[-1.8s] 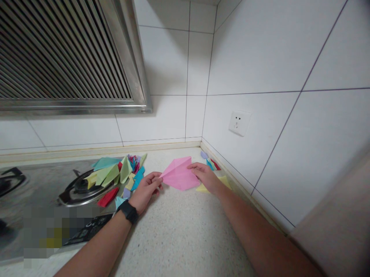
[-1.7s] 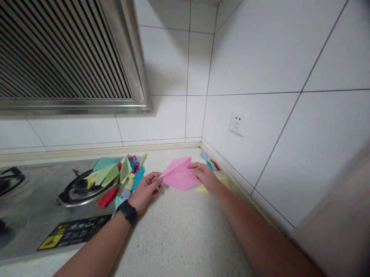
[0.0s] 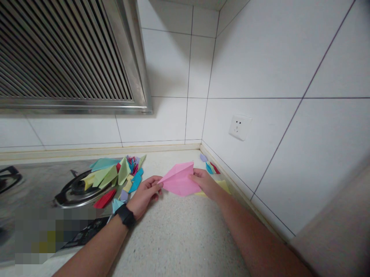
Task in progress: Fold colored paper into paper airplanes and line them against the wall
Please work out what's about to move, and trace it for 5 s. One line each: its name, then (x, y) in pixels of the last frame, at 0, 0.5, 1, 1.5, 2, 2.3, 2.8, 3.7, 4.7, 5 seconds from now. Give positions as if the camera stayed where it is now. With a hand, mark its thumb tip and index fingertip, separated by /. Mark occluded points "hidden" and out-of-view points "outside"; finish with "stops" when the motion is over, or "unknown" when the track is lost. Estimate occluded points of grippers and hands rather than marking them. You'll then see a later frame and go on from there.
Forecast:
left hand: (164, 184)/(165, 182) (165, 184)/(167, 184) (169, 188)/(170, 189) (168, 188)/(171, 190) (168, 187)/(170, 189) (167, 186)/(169, 185) stops
right hand: (188, 177)/(188, 179) (189, 176)/(190, 179) (186, 179)/(185, 182) (187, 179)/(186, 181) (189, 177)/(188, 178) (193, 173)/(192, 175) (192, 174)/(192, 175) (194, 172)/(193, 174) stops

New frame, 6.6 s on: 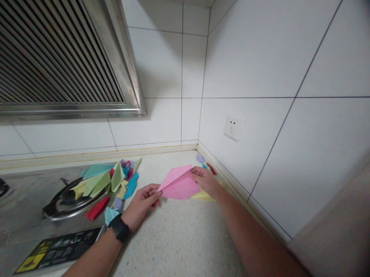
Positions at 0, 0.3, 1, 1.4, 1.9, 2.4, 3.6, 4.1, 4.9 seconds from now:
pink paper airplane: (179, 182) (180, 183) (181, 186) (183, 188) (183, 187) (182, 188) (182, 192) (181, 188) (185, 192)
left hand: (162, 191)/(164, 189) (163, 193)/(165, 191) (165, 195)/(167, 192) (167, 199)/(170, 197) (166, 200)/(168, 201) (163, 197)/(166, 196) (158, 195)/(159, 193) (158, 194)/(160, 191) (168, 200)/(171, 193)
right hand: (189, 174)/(191, 177) (189, 174)/(190, 176) (190, 175)/(192, 179) (190, 179)/(190, 184) (192, 180)/(193, 185) (193, 182)/(193, 183) (202, 180)/(201, 184) (199, 183)/(194, 180) (196, 183)/(193, 182)

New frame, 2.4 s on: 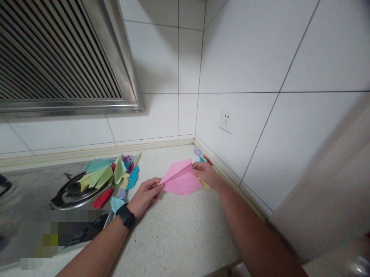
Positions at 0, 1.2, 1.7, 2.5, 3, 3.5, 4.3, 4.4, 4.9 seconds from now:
left hand: (164, 186)/(167, 186) (159, 184)/(160, 184) (159, 184)/(161, 181) (169, 189)/(171, 183) (166, 183)/(166, 177) (166, 185)/(166, 178) (166, 185)/(168, 180) stops
right hand: (190, 172)/(191, 174) (199, 170)/(198, 174) (196, 173)/(192, 171) (193, 174)/(191, 173) (193, 172)/(192, 172) (191, 174)/(189, 171) stops

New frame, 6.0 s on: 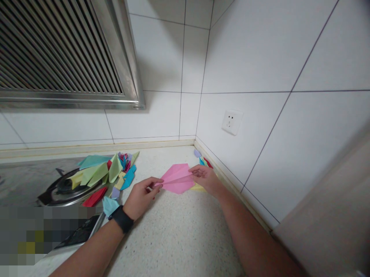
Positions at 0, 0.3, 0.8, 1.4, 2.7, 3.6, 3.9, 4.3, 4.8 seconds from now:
right hand: (191, 178)/(189, 173) (191, 177)/(190, 172) (191, 177)/(190, 172) (192, 176)/(191, 171) (191, 177)/(189, 172) (190, 175)/(189, 172) (191, 175)/(190, 171) (192, 174)/(191, 170) (194, 171)/(190, 164)

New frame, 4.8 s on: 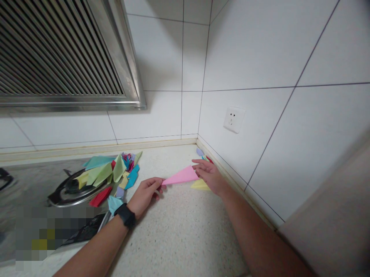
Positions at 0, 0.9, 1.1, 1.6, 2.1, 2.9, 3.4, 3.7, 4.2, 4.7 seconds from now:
left hand: (163, 180)/(167, 184) (167, 183)/(167, 190) (166, 182)/(165, 190) (164, 183)/(162, 192) (166, 183)/(165, 189) (169, 186)/(168, 192) stops
right hand: (196, 170)/(193, 162) (193, 171)/(195, 174) (193, 171)/(195, 175) (192, 173)/(193, 181) (190, 177)/(186, 176) (191, 176)/(188, 176) (191, 174)/(188, 176) (191, 173)/(190, 179) unknown

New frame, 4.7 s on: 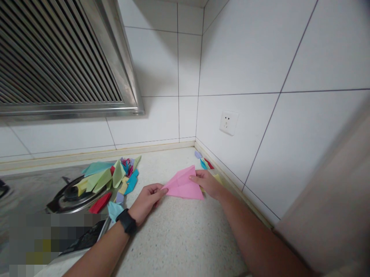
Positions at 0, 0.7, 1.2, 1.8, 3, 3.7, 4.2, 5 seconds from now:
left hand: (167, 189)/(166, 197) (169, 191)/(168, 197) (169, 191)/(168, 196) (169, 193)/(170, 195) (171, 195)/(173, 195) (172, 195)/(171, 201) stops
right hand: (189, 178)/(186, 179) (187, 184)/(186, 184) (189, 185)/(184, 181) (189, 183)/(184, 180) (190, 183)/(186, 186) (186, 186)/(185, 190) (187, 186)/(184, 189) (188, 183)/(187, 187)

